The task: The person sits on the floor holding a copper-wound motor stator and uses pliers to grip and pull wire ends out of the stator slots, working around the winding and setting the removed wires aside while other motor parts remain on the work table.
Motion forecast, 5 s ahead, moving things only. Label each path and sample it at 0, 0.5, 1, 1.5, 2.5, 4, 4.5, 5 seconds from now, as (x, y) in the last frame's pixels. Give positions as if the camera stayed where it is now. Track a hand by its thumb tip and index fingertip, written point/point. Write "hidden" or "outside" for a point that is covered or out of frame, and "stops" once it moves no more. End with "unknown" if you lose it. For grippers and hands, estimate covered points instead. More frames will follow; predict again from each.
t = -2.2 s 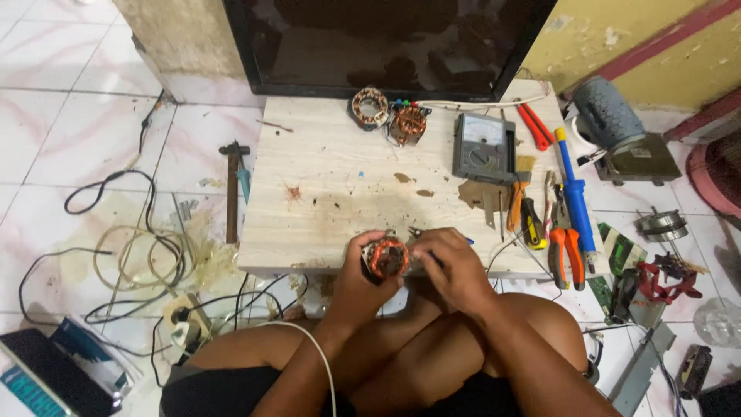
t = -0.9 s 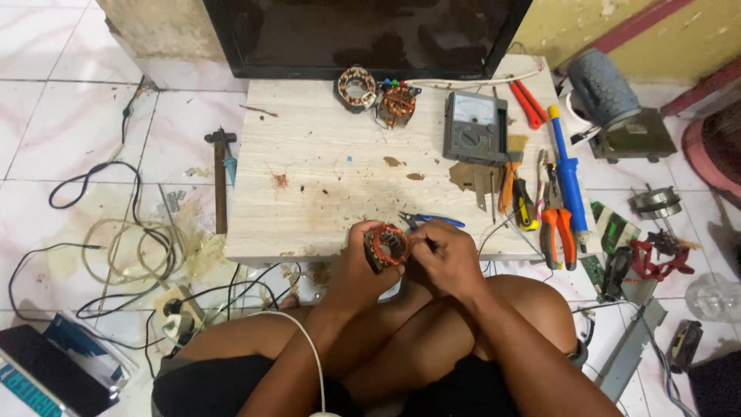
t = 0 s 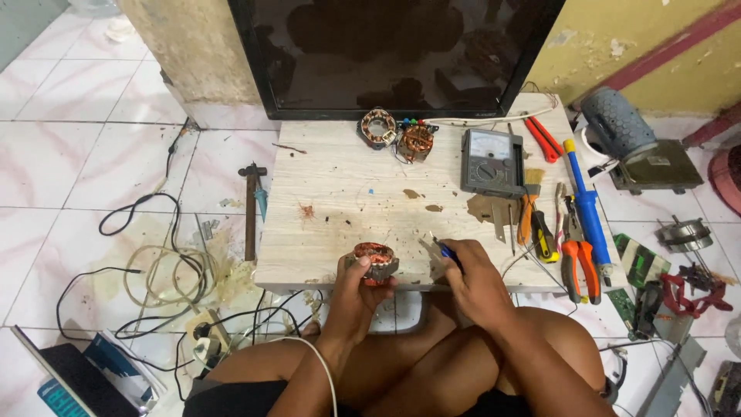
blue-handled pliers: (445, 251) (427, 275) (424, 275) (429, 278) (428, 277) (430, 277) (430, 276) (425, 272)
left hand: (363, 255)/(365, 253) (374, 257)/(372, 256) (382, 261)/(374, 251) (384, 265)/(369, 245) (390, 270)/(372, 244) (382, 268)/(378, 261) (384, 270)/(372, 262) (387, 267)/(370, 257)
right hand: (445, 260)/(442, 242) (417, 281)/(417, 255) (417, 284)/(413, 260) (422, 285)/(415, 272) (419, 282)/(418, 254) stops

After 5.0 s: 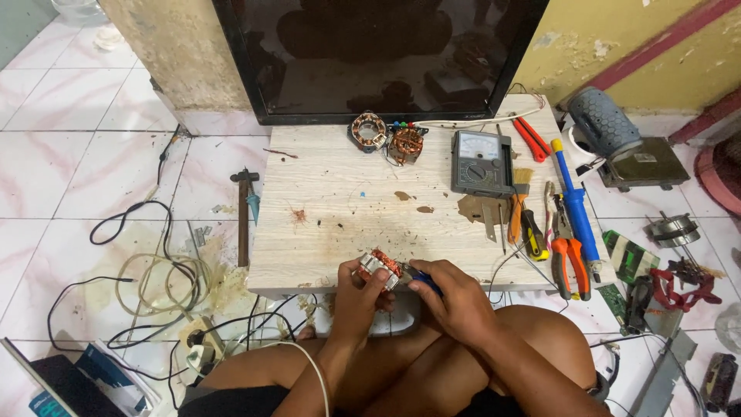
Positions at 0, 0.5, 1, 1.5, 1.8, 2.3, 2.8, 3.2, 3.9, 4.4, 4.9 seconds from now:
blue-handled pliers: (420, 277) (431, 272) (427, 281) (425, 282) (424, 281) (433, 277) (429, 283) (428, 283) (424, 287) (444, 270) (433, 282)
left hand: (382, 272)/(365, 262) (366, 265)/(370, 265) (371, 269)/(369, 265) (375, 269)/(372, 267) (374, 268)/(374, 268) (377, 269)/(371, 265) (393, 283)/(364, 255) (395, 286)/(364, 256) (387, 279)/(367, 261) (376, 273)/(372, 252) (367, 281)/(365, 240)
right hand: (413, 287)/(414, 263) (435, 263)/(420, 261) (417, 290)/(417, 259) (413, 291)/(413, 261) (413, 293)/(412, 267) (422, 287)/(423, 263) (416, 292)/(417, 263) (415, 292)/(415, 263) (413, 296)/(413, 269) (429, 276)/(431, 255) (421, 293)/(420, 264)

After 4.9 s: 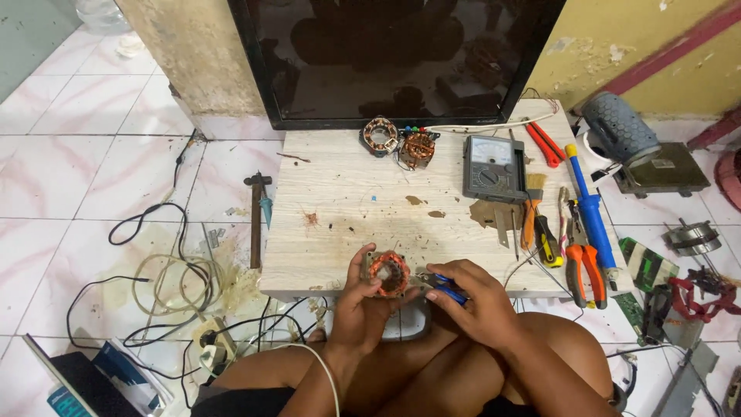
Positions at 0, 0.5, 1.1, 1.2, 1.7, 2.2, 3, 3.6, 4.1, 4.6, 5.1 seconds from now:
blue-handled pliers: (442, 286) (432, 300) (426, 300) (425, 300) (425, 301) (430, 291) (432, 290) (435, 292) (434, 294) (435, 286) (439, 293)
left hand: (376, 283)/(374, 243) (367, 269)/(378, 250) (374, 268)/(378, 248) (373, 266)/(378, 248) (377, 267)/(381, 248) (380, 270)/(382, 250) (360, 264)/(381, 256) (370, 264)/(386, 254) (378, 268)/(389, 256) (378, 268)/(386, 253) (373, 264)/(382, 254)
right hand: (430, 297)/(429, 268) (419, 312)/(419, 281) (416, 310)/(413, 282) (416, 309)/(413, 282) (414, 310)/(412, 285) (420, 298)/(419, 278) (422, 301)/(418, 275) (420, 301)/(425, 270) (419, 301)/(422, 272) (423, 295)/(426, 272) (426, 295)/(425, 274)

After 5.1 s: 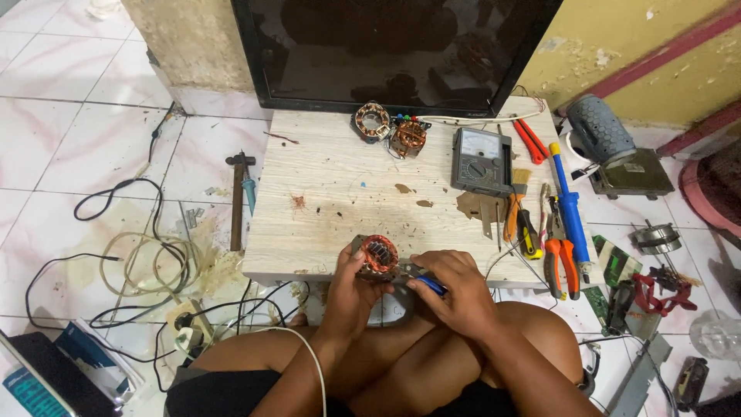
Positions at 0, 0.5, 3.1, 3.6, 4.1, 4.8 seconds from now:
copper-wound motor stator: (375, 257) (368, 262) hidden hidden (357, 270) (366, 268)
blue-handled pliers: (424, 279) (411, 284) (406, 303) (405, 301) (412, 287) (422, 287)
right hand: (410, 280)/(411, 260) (404, 293)/(407, 270) (403, 291)/(389, 299) (403, 287)/(387, 296) (407, 305)/(404, 281) (408, 293)/(410, 270)

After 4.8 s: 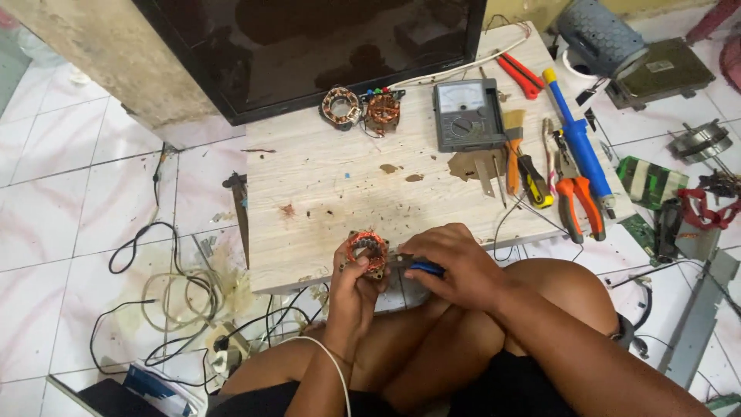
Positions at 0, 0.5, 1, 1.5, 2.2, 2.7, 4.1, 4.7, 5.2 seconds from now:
left hand: (364, 256)/(355, 236) (374, 264)/(358, 236) (385, 279)/(355, 234) (390, 279)/(357, 232) (392, 279)/(361, 232) (391, 280)/(362, 232) (394, 280)/(365, 233) (388, 273)/(355, 229) (392, 279)/(364, 232)

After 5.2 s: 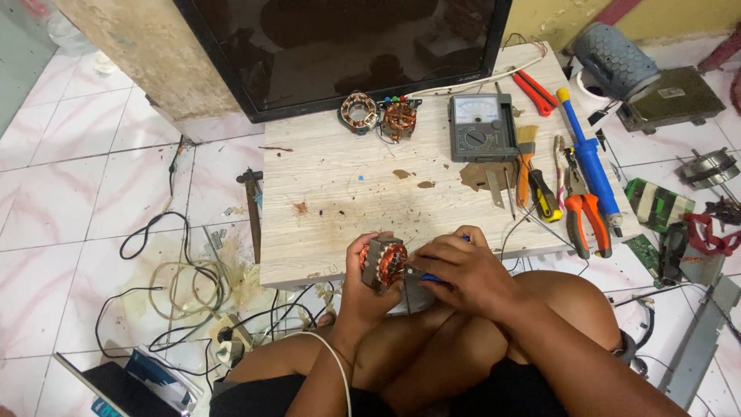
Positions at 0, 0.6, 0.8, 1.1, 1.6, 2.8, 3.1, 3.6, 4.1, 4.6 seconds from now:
blue-handled pliers: (424, 276) (424, 278) (428, 265) (441, 255) (432, 267) (431, 264) (430, 267) (434, 266) (433, 265) (428, 269)
left hand: (401, 282)/(375, 234) (404, 283)/(380, 234) (404, 282)/(376, 235) (381, 265)/(370, 234) (361, 248)/(392, 249) (379, 256)/(380, 259) (377, 253)/(393, 257) (385, 256)/(370, 251) (370, 250)/(386, 254) (365, 248)/(397, 261)
right hand: (418, 277)/(412, 263) (418, 286)/(414, 271) (423, 275)/(420, 259) (430, 263)/(429, 241) (422, 273)/(418, 250) (420, 267)/(420, 247) (423, 273)/(421, 249) (423, 270)/(417, 247) (422, 273)/(418, 254) (421, 277)/(418, 253)

